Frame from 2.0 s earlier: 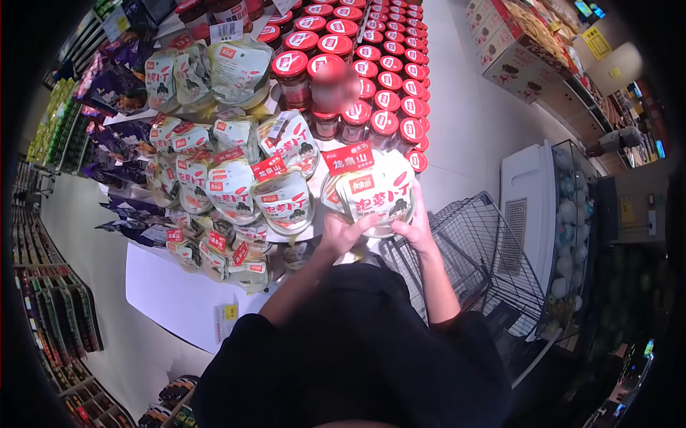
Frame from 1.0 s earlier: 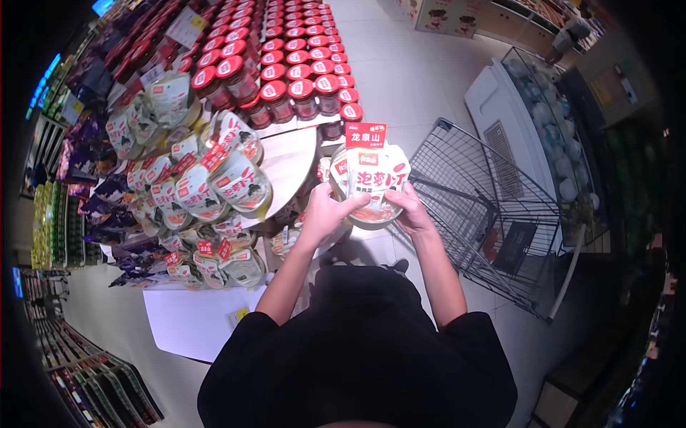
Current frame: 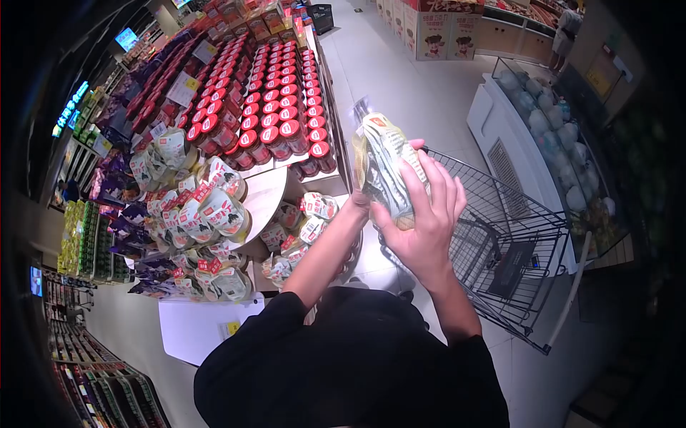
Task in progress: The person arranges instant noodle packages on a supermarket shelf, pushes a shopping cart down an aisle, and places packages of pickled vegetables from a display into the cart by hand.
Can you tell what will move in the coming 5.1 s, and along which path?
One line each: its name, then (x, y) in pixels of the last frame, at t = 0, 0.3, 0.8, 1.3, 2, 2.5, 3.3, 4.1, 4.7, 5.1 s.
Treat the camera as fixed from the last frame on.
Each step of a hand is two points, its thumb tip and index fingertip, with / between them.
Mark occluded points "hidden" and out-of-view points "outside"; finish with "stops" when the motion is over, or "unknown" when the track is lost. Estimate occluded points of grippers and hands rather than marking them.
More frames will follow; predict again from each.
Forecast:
pickled radish pouch bundle with red tag: (390, 169) (363, 171) (380, 212) (421, 238) (469, 273) (464, 293) (465, 291) hidden hidden hidden
left hand: (371, 145)/(417, 143) (344, 145)/(389, 150) (344, 183)/(381, 186) (418, 210)/(427, 220) (488, 256)/(485, 254) (478, 278)/(476, 269) (461, 254)/(462, 250) (319, 276)/(317, 271) (282, 272)/(262, 270) (229, 216)/(195, 226)
right hand: (379, 206)/(409, 161) (326, 215)/(352, 161) (345, 219)/(365, 188) (426, 234)/(444, 224) (497, 256)/(498, 256) (482, 281)/(485, 278) (473, 297)/(476, 295) (387, 244)/(399, 228) (344, 239)/(343, 222) (279, 218)/(277, 207)

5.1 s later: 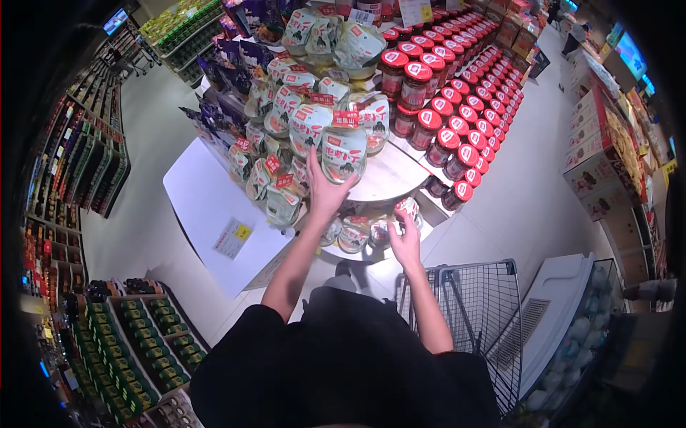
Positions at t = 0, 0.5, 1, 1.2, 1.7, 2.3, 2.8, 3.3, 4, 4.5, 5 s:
pickled radish pouch bundle with red tag: (343, 153) (350, 143) (339, 155) (334, 169) (390, 199) (464, 253) (444, 258) (419, 253) (431, 255) (427, 270) (431, 283)
left hand: (354, 176)/(312, 147) (360, 156)/(323, 128) (354, 162)/(316, 133) (345, 173)/(305, 142) (365, 204)/(390, 170) (454, 242)/(488, 225) (433, 256)/(460, 222) (388, 249)/(421, 210) (413, 246)/(453, 234) (411, 254)/(448, 245) (414, 265)/(452, 255)
right hand: (390, 223)/(397, 212) (369, 217)/(377, 206) (382, 220)/(387, 213) (368, 219)/(374, 208) (381, 245)/(416, 199) (438, 303)/(496, 281) (428, 307)/(495, 291) (411, 313)/(473, 290) (398, 291)/(467, 292) (396, 300)/(446, 303) (402, 312)/(457, 316)

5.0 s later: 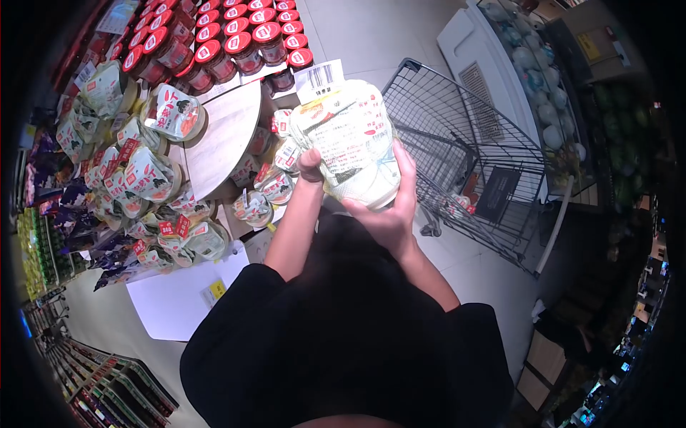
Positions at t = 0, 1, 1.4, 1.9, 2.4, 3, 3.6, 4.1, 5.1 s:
pickled radish pouch bundle with red tag: (347, 144) (479, 168) (474, 183) (460, 192) (460, 189) (467, 185) stops
left hand: (307, 152)/(334, 105) (513, 176)/(520, 151) (494, 184)/(503, 158) (478, 190)/(487, 171) (443, 180)/(442, 169) (353, 199)/(352, 193) (305, 279)/(304, 275) (301, 256)/(301, 253) (316, 256)/(316, 256)
right hand: (351, 197)/(397, 141) (511, 177)/(513, 167) (497, 172)/(496, 177) (478, 186)/(480, 188) (477, 193)/(481, 193) (444, 179)/(441, 182) (436, 188)/(446, 182) (432, 174)/(444, 163) (399, 150)/(398, 147)

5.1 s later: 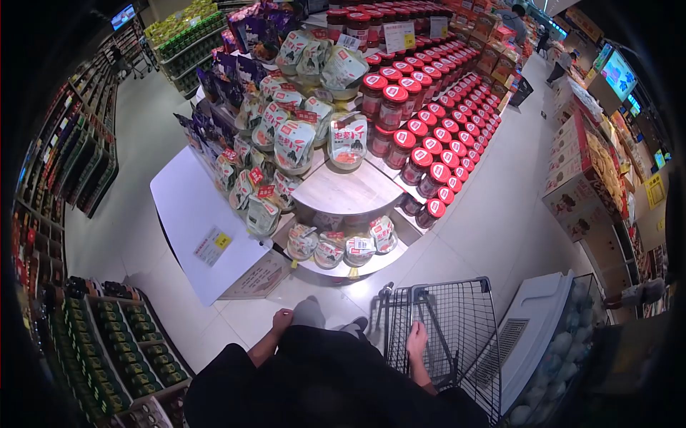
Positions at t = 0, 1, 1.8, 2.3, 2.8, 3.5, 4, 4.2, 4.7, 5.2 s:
pickled radish pouch bundle with red tag: (263, 214) (263, 214) (265, 212) (263, 214) (258, 225) (289, 268) (337, 300) (365, 321) (395, 339) (384, 338)
left hand: (293, 312)/(292, 312) (260, 236)/(242, 214) (270, 230)/(249, 204) (269, 230)/(249, 202) (243, 260)/(262, 230) (269, 284)/(291, 270) (307, 313)/(329, 298) (335, 333)/(355, 317) (382, 345)/(395, 327) (378, 338)/(391, 334)
right hand: (416, 323)/(418, 321) (279, 245)/(286, 234) (262, 220)/(273, 213) (260, 224)/(274, 210) (247, 239)/(277, 196) (275, 269)/(311, 252) (337, 316)/(374, 301) (369, 337)/(396, 330) (391, 350)/(426, 344) (387, 339)/(405, 345)

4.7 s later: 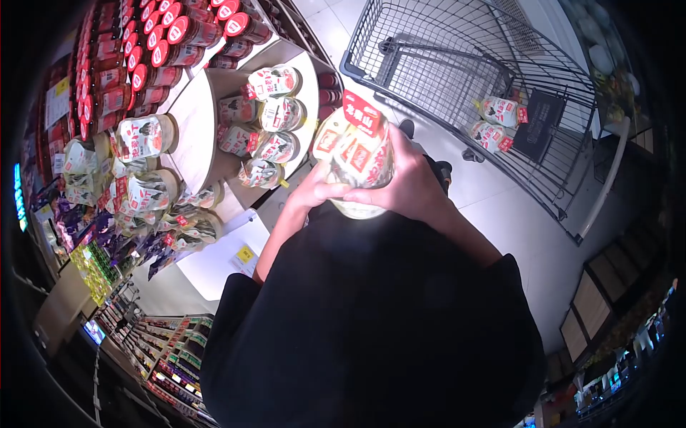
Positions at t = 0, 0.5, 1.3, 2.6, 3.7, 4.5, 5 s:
pickled radish pouch bundle with red tag: (356, 160) (347, 173) (436, 171) (517, 85) (509, 90) stops
left hand: (350, 188)/(352, 139) (334, 191)/(355, 153) (420, 203)/(442, 163) (519, 96)/(520, 74) (478, 133)/(476, 122) (479, 115)/(474, 112) (413, 142)/(412, 134)
right hand: (351, 193)/(378, 127) (335, 185)/(371, 150) (437, 196)/(473, 153) (531, 153)/(536, 153) (529, 154)/(531, 158) (519, 158)/(519, 163) (489, 147)/(490, 142)

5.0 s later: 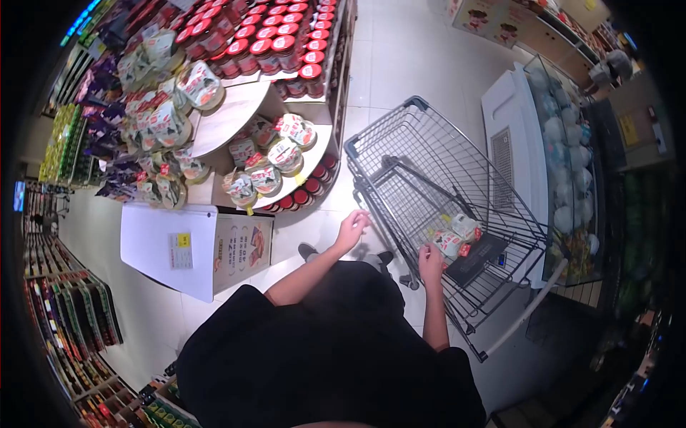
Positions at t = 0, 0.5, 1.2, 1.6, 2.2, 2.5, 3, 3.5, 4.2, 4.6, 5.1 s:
pickled radish pouch bundle with red tag: (200, 86) (200, 86) (200, 86) (197, 84) (197, 86) (198, 96) (200, 111) (201, 141) (245, 159) (320, 172) (404, 181)
left hand: (365, 218)/(368, 213) (238, 235)/(240, 231) (195, 129)/(185, 124) (210, 73)/(179, 94) (209, 75)/(177, 83) (206, 84)/(182, 89) (193, 106)/(179, 96) (180, 142)/(184, 122) (222, 155)/(238, 128) (319, 151)/(327, 135) (419, 167)/(421, 149)
right hand: (423, 248)/(426, 246) (337, 211)/(351, 195) (258, 129)/(261, 121) (227, 89)/(226, 74) (224, 97)/(218, 86) (224, 100)/(224, 85) (192, 109)/(193, 88) (179, 138)/(194, 119) (224, 153)/(251, 144) (324, 158)/(333, 163) (422, 172)/(421, 173)

